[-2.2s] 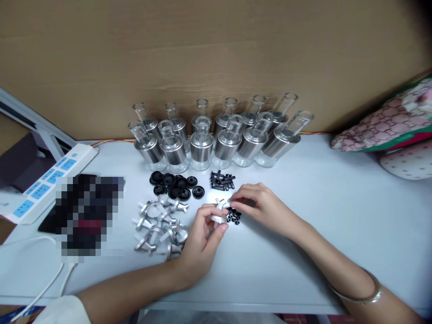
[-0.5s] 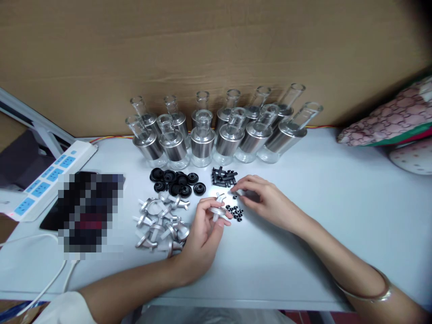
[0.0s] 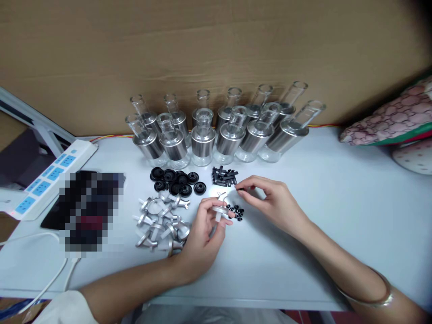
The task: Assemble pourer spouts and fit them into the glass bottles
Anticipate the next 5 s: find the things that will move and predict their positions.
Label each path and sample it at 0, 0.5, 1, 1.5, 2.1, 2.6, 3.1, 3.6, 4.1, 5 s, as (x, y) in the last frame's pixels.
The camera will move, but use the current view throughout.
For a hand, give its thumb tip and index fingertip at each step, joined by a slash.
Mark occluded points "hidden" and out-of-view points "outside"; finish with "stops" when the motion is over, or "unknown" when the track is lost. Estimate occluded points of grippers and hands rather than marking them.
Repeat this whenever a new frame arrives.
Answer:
silver pourer spout: (221, 211) (227, 212) (226, 212) (226, 211) (227, 212) (227, 213) (228, 215) (231, 225) (226, 214) (235, 218)
small black spout tip: (237, 190) (235, 195) (236, 197) (236, 198) (236, 198) (237, 198) (237, 200) (238, 207) (240, 204) (251, 207)
left hand: (223, 218)/(224, 206) (228, 226)/(232, 211) (226, 226)/(232, 210) (225, 226)/(230, 204) (227, 227)/(230, 206) (229, 227)/(232, 206) (233, 231)/(233, 208) (236, 244)/(238, 216) (224, 222)/(223, 210) (232, 228)/(227, 217)
right hand: (239, 190)/(234, 191) (235, 196)/(234, 197) (236, 199)/(231, 198) (242, 201)/(226, 199) (239, 200)/(237, 200) (238, 200)/(237, 199) (237, 203)/(236, 202) (238, 206)/(235, 208) (241, 203)/(237, 202) (251, 203)/(235, 209)

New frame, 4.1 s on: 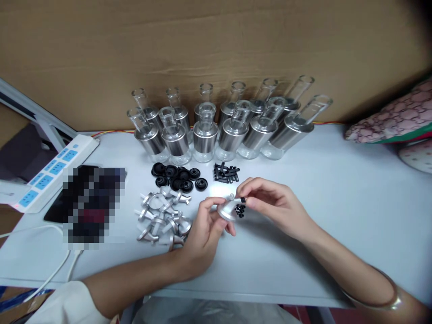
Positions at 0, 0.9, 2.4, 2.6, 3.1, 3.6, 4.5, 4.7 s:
silver pourer spout: (228, 210) (238, 214) (249, 195) (241, 201) (236, 201) (239, 204) (238, 208) (228, 196)
small black spout tip: (243, 200) (254, 203) (275, 197) (267, 206) hidden hidden hidden hidden
black ribbed stopper: hidden hidden (218, 203) (218, 204) (220, 201) (223, 204) (226, 208) (223, 203)
left hand: (226, 218)/(225, 206) (234, 224)/(229, 213) (219, 192)/(210, 204) (215, 193)/(210, 205) (215, 193)/(210, 201) (223, 210)/(215, 201) (223, 215)/(221, 209) (220, 212)/(216, 207)
right hand: (244, 199)/(239, 198) (255, 199)/(238, 205) (275, 196)/(258, 189) (268, 205)/(251, 195) (248, 207)/(243, 197) (245, 208)/(247, 201) (240, 209)/(239, 205) (236, 207)/(229, 193)

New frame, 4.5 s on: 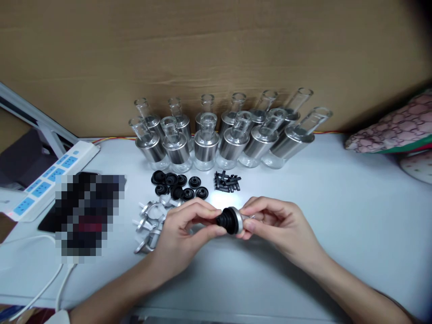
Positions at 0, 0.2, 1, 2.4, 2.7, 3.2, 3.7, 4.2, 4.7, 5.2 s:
silver pourer spout: (240, 221) (230, 208) (232, 221) (230, 225) (231, 222) (231, 222) (232, 223) (235, 228) (228, 228) (229, 228)
small black spout tip: hidden hidden hidden hidden hidden hidden hidden (229, 207) (222, 207) (220, 206)
black ribbed stopper: (227, 221) (224, 214) (230, 225) (231, 233) (231, 230) (231, 229) (235, 232) (235, 240) (228, 240) (228, 240)
left hand: (225, 228)/(222, 222) (222, 225)/(217, 219) (232, 233)/(229, 224) (220, 246)/(230, 229) (225, 240)/(220, 207) (228, 242)/(224, 211) (232, 244)/(230, 219) (239, 251)/(240, 229) (236, 252)/(236, 230) (234, 244)/(238, 229)
right hand: (242, 223)/(241, 218) (238, 219)/(231, 205) (237, 225)/(226, 221) (235, 244)/(230, 229) (234, 240)/(231, 225) (235, 236)/(223, 220) (241, 240)/(233, 223) (240, 245)/(243, 232) (235, 239)/(233, 225) (240, 196)/(235, 183)

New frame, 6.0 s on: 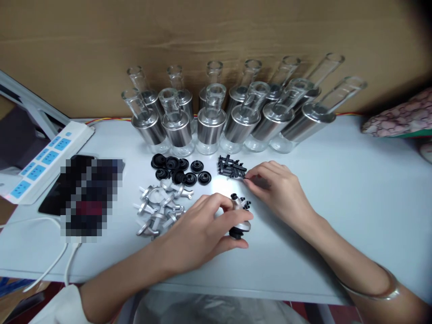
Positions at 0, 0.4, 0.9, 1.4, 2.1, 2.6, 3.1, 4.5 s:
silver pourer spout: (240, 220) (241, 217) (240, 216) (241, 216) (240, 216) (250, 235) (256, 248) (241, 215)
small black spout tip: (234, 196) (234, 195) (236, 195) (235, 193) (235, 193) (248, 207) (254, 218) (236, 193)
black ribbed stopper: (236, 233) (237, 232) (236, 231) (236, 232) (234, 232) (239, 250) (241, 261) (234, 231)
black plastic lever: (238, 177) (243, 195) (249, 194) (245, 194) (246, 197) (262, 216) (267, 228) (247, 192)
left hand: (246, 240)/(247, 218) (248, 239)/(248, 221) (246, 238)/(248, 221) (247, 240)/(248, 219) (246, 247)/(249, 222) (251, 269)/(256, 240) (256, 294)/(262, 256) (243, 238)/(250, 218)
right hand: (246, 178)/(248, 180) (252, 201)/(256, 204) (256, 198)/(259, 202) (251, 204)/(255, 206) (254, 207)/(246, 204) (272, 224)/(248, 242) (282, 251)/(246, 240) (247, 202)/(246, 191)

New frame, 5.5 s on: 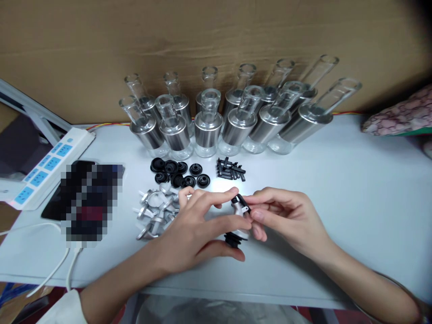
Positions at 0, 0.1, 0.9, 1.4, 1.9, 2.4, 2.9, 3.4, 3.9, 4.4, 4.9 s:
silver pourer spout: (240, 222) (241, 226) (249, 243) (246, 240) (245, 234) (241, 229) (242, 232) (245, 232) (243, 223) (243, 225) (244, 227)
small black spout tip: (234, 200) (236, 202) (248, 214) (244, 214) (241, 208) (235, 203) (237, 205) (241, 208) (242, 201) stops
black ribbed stopper: (234, 239) (234, 243) (236, 255) (236, 256) (234, 251) (231, 246) (233, 249) (235, 249) (234, 239) stops
black plastic lever: (244, 202) (247, 207) (259, 226) (255, 222) (253, 215) (252, 204) (252, 210) (256, 221) (259, 203) (256, 205) (256, 210)
left hand: (245, 252)/(246, 227) (245, 255)/(248, 229) (253, 281)/(258, 249) (253, 280)/(254, 242) (249, 275)/(254, 238) (247, 266)/(248, 231) (246, 270)/(248, 235) (249, 261)/(252, 235) (240, 246)/(250, 230) (240, 246)/(246, 231) (244, 252)/(248, 230)
right hand: (251, 211)/(245, 203) (255, 212)/(248, 206) (263, 228)/(235, 227) (261, 229)/(236, 220) (260, 226)/(229, 217) (258, 212)/(239, 200) (259, 216)/(238, 209) (262, 225)/(251, 232) (266, 207)/(263, 207) (262, 206)/(257, 207) (260, 213)/(259, 211)

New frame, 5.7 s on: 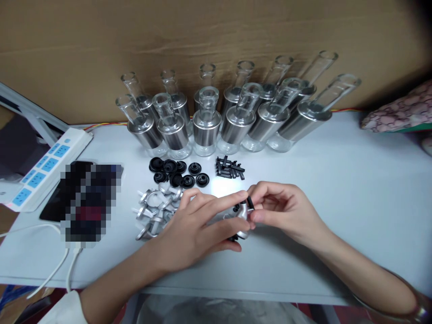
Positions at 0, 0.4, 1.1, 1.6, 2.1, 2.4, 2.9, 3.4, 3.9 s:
silver pourer spout: (242, 222) (239, 219) (250, 242) (252, 246) (252, 245) (252, 245) (250, 241) (247, 235) (250, 240)
small black spout tip: (246, 206) (248, 208) (251, 213) (254, 218) (255, 217) (255, 216) (251, 213) (247, 208) (246, 212)
black ribbed stopper: (234, 238) (232, 235) (236, 253) (237, 256) (237, 255) (236, 255) (235, 252) (234, 249) (238, 255)
black plastic lever: (250, 203) (246, 200) (265, 225) (268, 232) (269, 230) (267, 228) (261, 224) (259, 220) (260, 220)
left hand: (244, 244)/(243, 226) (241, 239)/(242, 223) (252, 278)/(252, 246) (252, 282)/(253, 252) (254, 280)/(253, 252) (250, 279)/(257, 251) (248, 276)/(266, 249) (251, 274)/(253, 242) (256, 282)/(253, 246)
right hand: (246, 221)/(255, 211) (242, 212)/(252, 213) (273, 230)/(239, 213) (276, 233)/(241, 205) (275, 235)/(259, 207) (274, 235)/(267, 206) (267, 231)/(266, 205) (271, 234)/(237, 211) (259, 237)/(241, 234)

